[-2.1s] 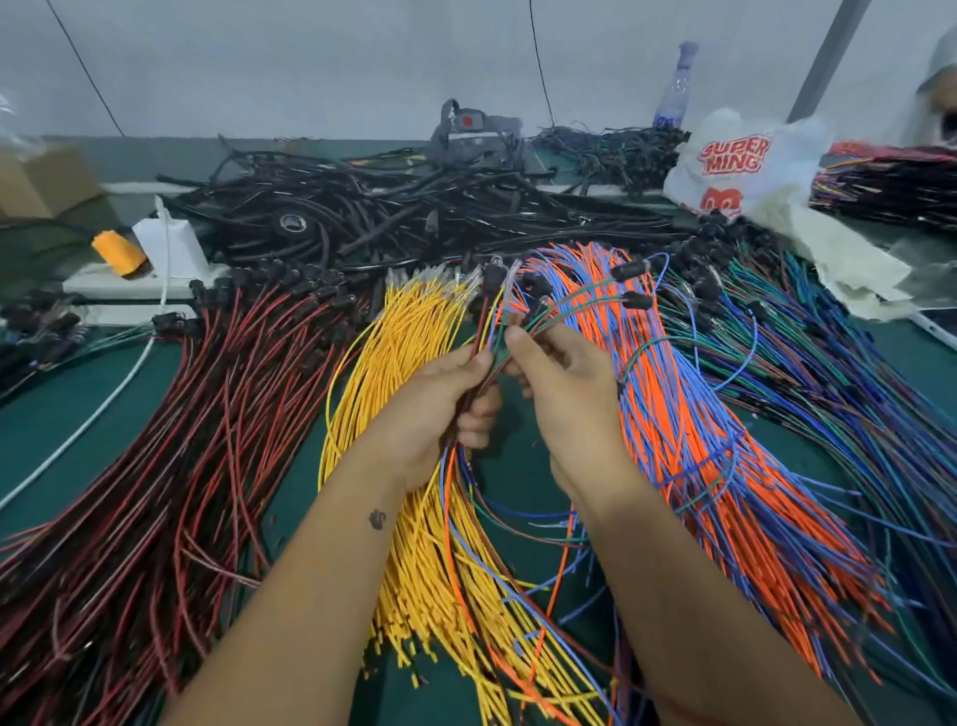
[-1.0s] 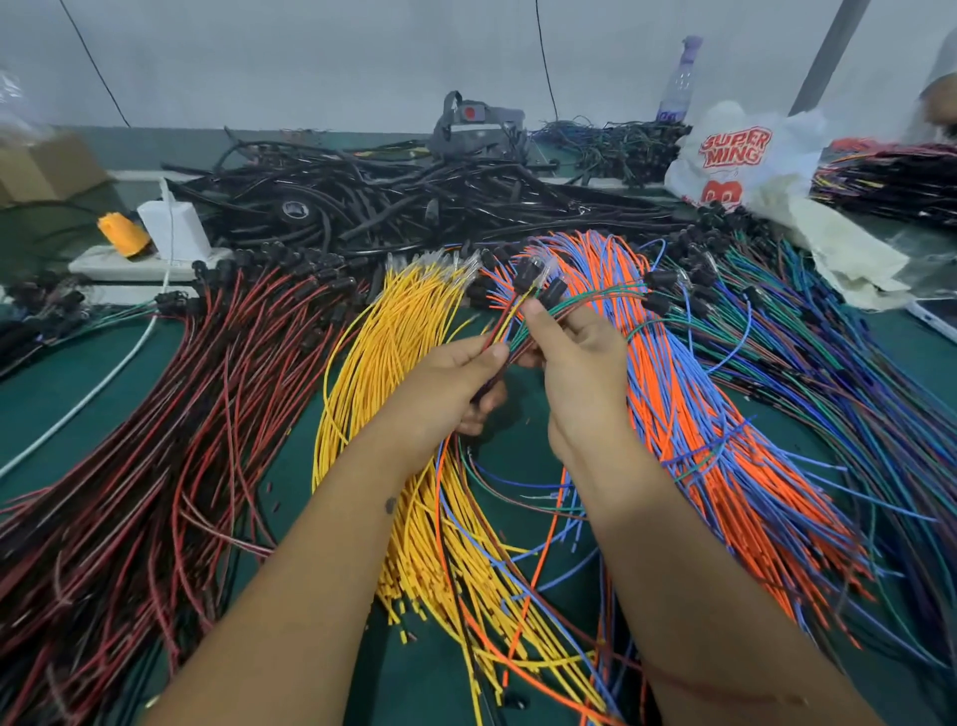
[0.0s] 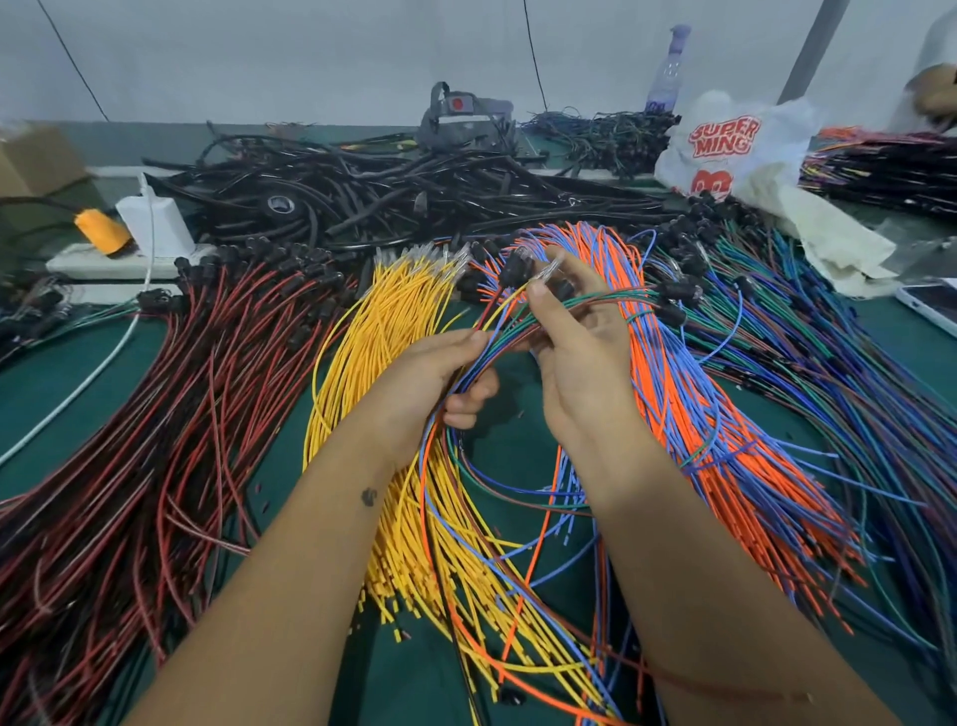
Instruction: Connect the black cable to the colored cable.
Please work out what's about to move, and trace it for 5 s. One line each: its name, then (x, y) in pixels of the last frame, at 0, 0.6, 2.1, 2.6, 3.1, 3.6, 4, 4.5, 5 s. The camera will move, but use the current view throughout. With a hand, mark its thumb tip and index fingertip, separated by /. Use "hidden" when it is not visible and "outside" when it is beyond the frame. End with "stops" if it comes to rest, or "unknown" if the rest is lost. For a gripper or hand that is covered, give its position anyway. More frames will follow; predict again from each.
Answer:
multicolored wire bundle with black connectors: (443, 412) (443, 411) (544, 266) (621, 276) (622, 278) (619, 294) (606, 300) (566, 305) (563, 306)
left hand: (487, 337)/(522, 349) (485, 329)/(516, 341) (378, 329)/(374, 365) (470, 344)/(475, 354) (422, 319)/(437, 316) (438, 337)/(450, 333) (423, 320)/(432, 319) (317, 274)/(400, 260) (327, 270)/(417, 253)
right hand: (526, 291)/(539, 259) (531, 292)/(548, 265) (677, 211)/(664, 218) (485, 311)/(481, 343) (516, 293)/(496, 314) (457, 332)/(453, 335) (463, 320)/(459, 323) (428, 336)/(425, 333) (403, 354)/(400, 345)

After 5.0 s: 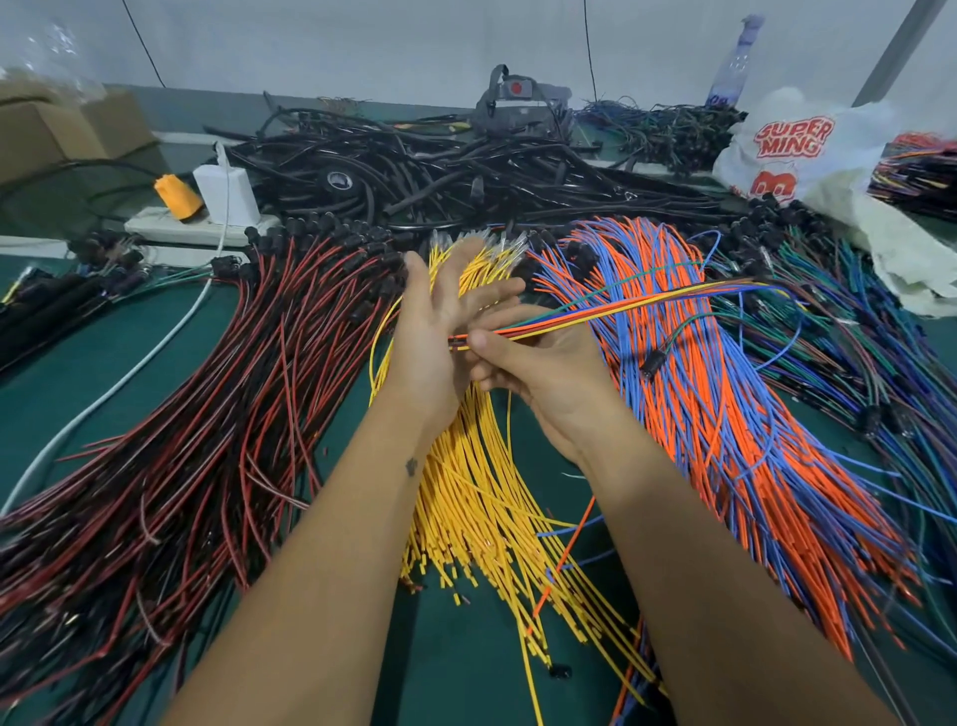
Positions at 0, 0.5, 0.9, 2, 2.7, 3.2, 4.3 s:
multicolored wire bundle with black connectors: (636, 302) (681, 308) (672, 300) (672, 308) (680, 309) (681, 308) (779, 313)
black cable sleeve: hidden hidden hidden hidden (399, 270) (342, 300) (458, 300)
left hand: (406, 250)/(488, 240) (492, 308)/(504, 298) (486, 318)/(493, 308) (419, 237)/(393, 232) (410, 285)/(432, 284) (466, 282)/(450, 277) (566, 366)/(574, 366)
right hand: (471, 337)/(471, 328) (520, 306)/(518, 302) (505, 315)/(505, 313) (512, 329)/(512, 329) (518, 329)/(522, 328) (507, 329)/(510, 329) (620, 323)/(623, 326)

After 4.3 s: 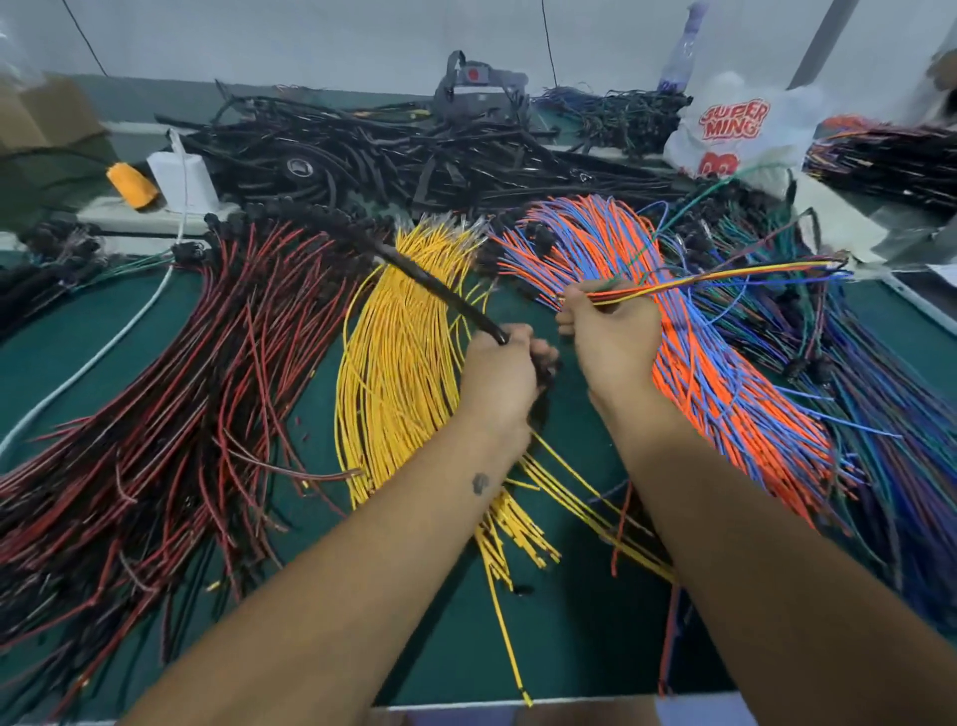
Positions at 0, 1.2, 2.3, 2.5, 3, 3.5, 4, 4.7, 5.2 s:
multicolored wire bundle with black connectors: (710, 275) (694, 284) (636, 307) (634, 307) (634, 306) (637, 307) (635, 305) stops
black cable sleeve: (419, 274) (264, 236) (308, 276) (305, 264) (293, 281) (295, 281) (284, 290) (285, 280) (283, 276)
left hand: (523, 333)/(529, 331) (377, 269)/(383, 270) (447, 271)/(439, 264) (445, 264)/(444, 282) (445, 264)/(442, 256) (447, 261)/(444, 266) (457, 280)/(451, 262) (458, 279)/(461, 270) (467, 285)/(464, 272)
right hand: (573, 292)/(575, 294) (568, 294)/(572, 292) (481, 275)/(480, 272) (478, 272)/(477, 267) (482, 275)/(481, 269) (485, 275)/(488, 270) (483, 276)/(485, 272) (489, 276)/(491, 271) (508, 258)/(490, 271)

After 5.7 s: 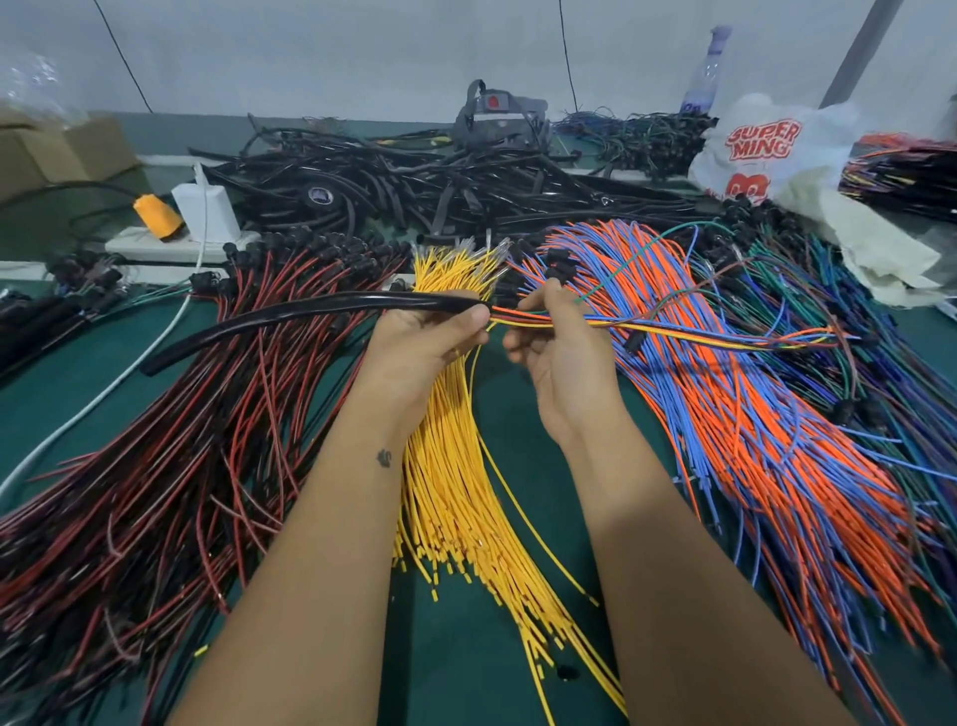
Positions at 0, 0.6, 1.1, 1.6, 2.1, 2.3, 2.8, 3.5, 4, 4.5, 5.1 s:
multicolored wire bundle with black connectors: (658, 329) (643, 326) (625, 327) (584, 317) (587, 315) (578, 318) (559, 299) (529, 300) (523, 301) (521, 302) (542, 304)
black cable sleeve: (311, 305) (312, 300) (298, 314) (296, 319) (305, 313) (310, 303) (287, 321) (292, 318) (314, 306) (305, 318) (330, 300)
left hand: (483, 316)/(482, 302) (497, 320)/(492, 305) (481, 308)/(480, 294) (468, 304)/(469, 296) (477, 306)/(480, 292) (493, 313)/(498, 297) (460, 292)/(458, 289) (467, 292)/(466, 289) (483, 302)/(485, 292) (476, 290)/(492, 301) (480, 293)/(488, 293)
right hand: (550, 286)/(523, 310) (531, 283)/(536, 312) (540, 275)/(536, 286) (568, 269)/(553, 262) (532, 283)/(533, 296) (505, 289)/(501, 293) (591, 273)/(570, 286) (554, 278)/(543, 277) (531, 289)/(536, 280) (526, 292)/(533, 289) (507, 311)/(521, 296)

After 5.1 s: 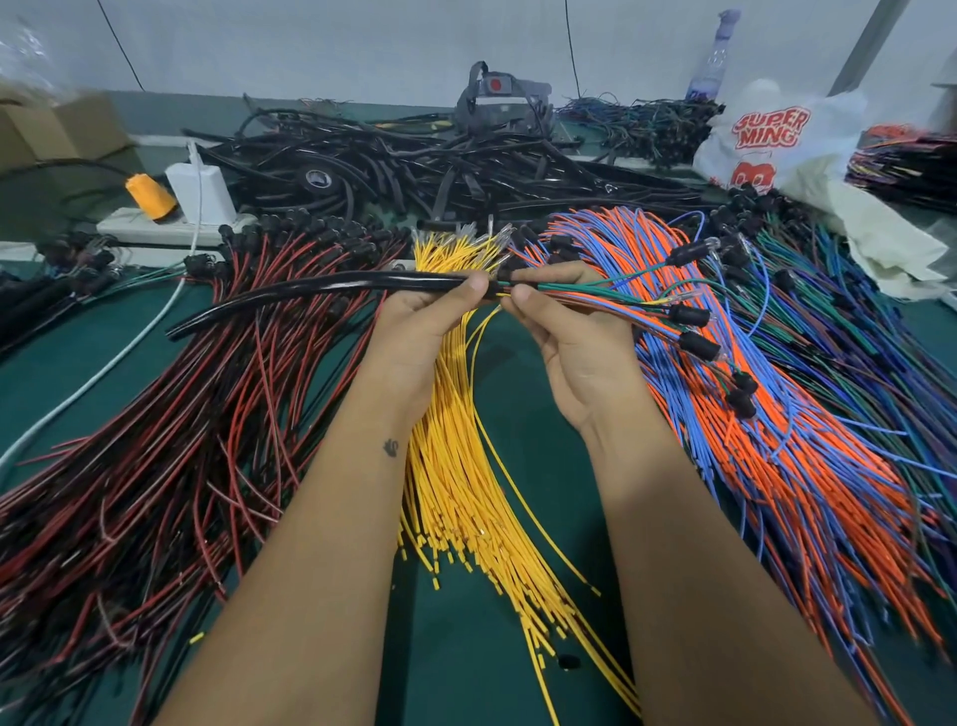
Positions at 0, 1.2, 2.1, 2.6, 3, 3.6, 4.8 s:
multicolored wire bundle with black connectors: (546, 290) (560, 296) (533, 286) (538, 289) (535, 289) (522, 297) (540, 298)
black cable sleeve: (329, 283) (313, 294) stops
left hand: (482, 278)/(491, 278) (487, 288)/(493, 279) (479, 282)/(483, 270) (488, 287)/(493, 271) (484, 283)/(488, 267) (495, 294)/(499, 277) (492, 289)/(499, 283)
right hand: (510, 296)/(525, 281) (510, 281)/(510, 275) (555, 265)/(556, 259) (579, 263)/(567, 265) (585, 251)/(569, 275) (526, 270)/(502, 265) (584, 246)/(569, 287)

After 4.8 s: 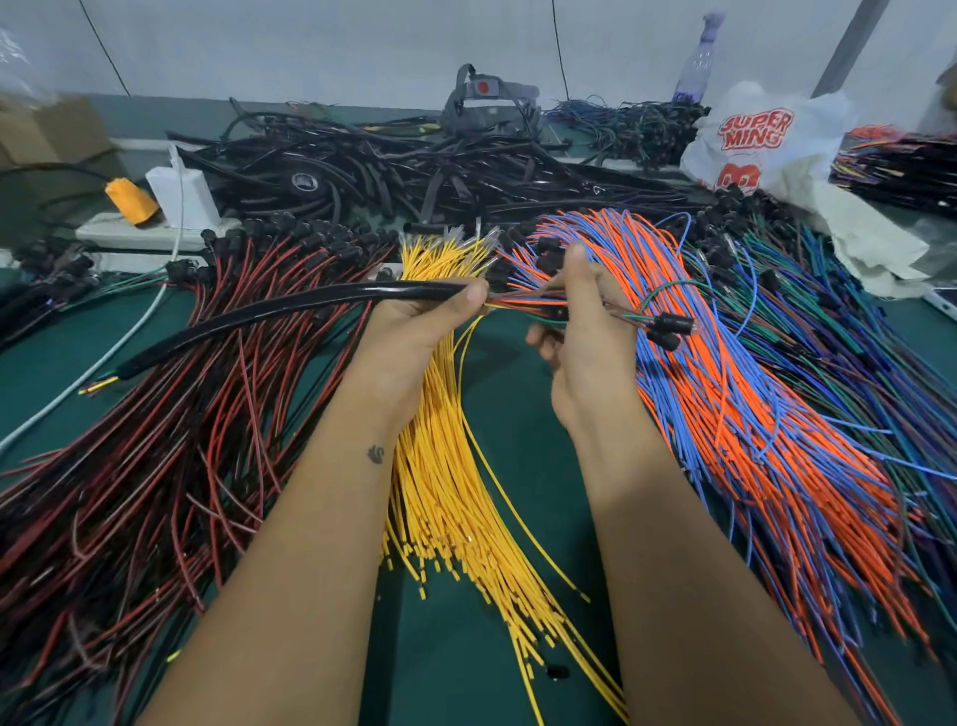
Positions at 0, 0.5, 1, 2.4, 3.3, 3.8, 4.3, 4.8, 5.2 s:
multicolored wire bundle with black connectors: (526, 301) (524, 304) (512, 301) (504, 295) (516, 304) (485, 294) (507, 289) (494, 292) (488, 289)
black cable sleeve: (296, 301) (298, 304) (292, 306) (282, 308) (300, 306) (269, 317) (244, 296) (291, 293) (302, 296)
left hand: (478, 292)/(485, 286) (493, 295)/(493, 287) (486, 297)/(488, 286) (470, 285)/(473, 278) (497, 292)/(507, 290) (454, 269)/(456, 291) (458, 282)/(460, 283) (449, 273)/(448, 286) (443, 270)/(445, 287)
right hand: (570, 248)/(555, 290) (545, 261)/(515, 271) (514, 272)/(499, 281) (537, 265)/(534, 283) (529, 278)/(512, 244) (496, 285)/(501, 272) (552, 268)/(535, 283) (535, 280)/(533, 288) (508, 282)/(509, 272)

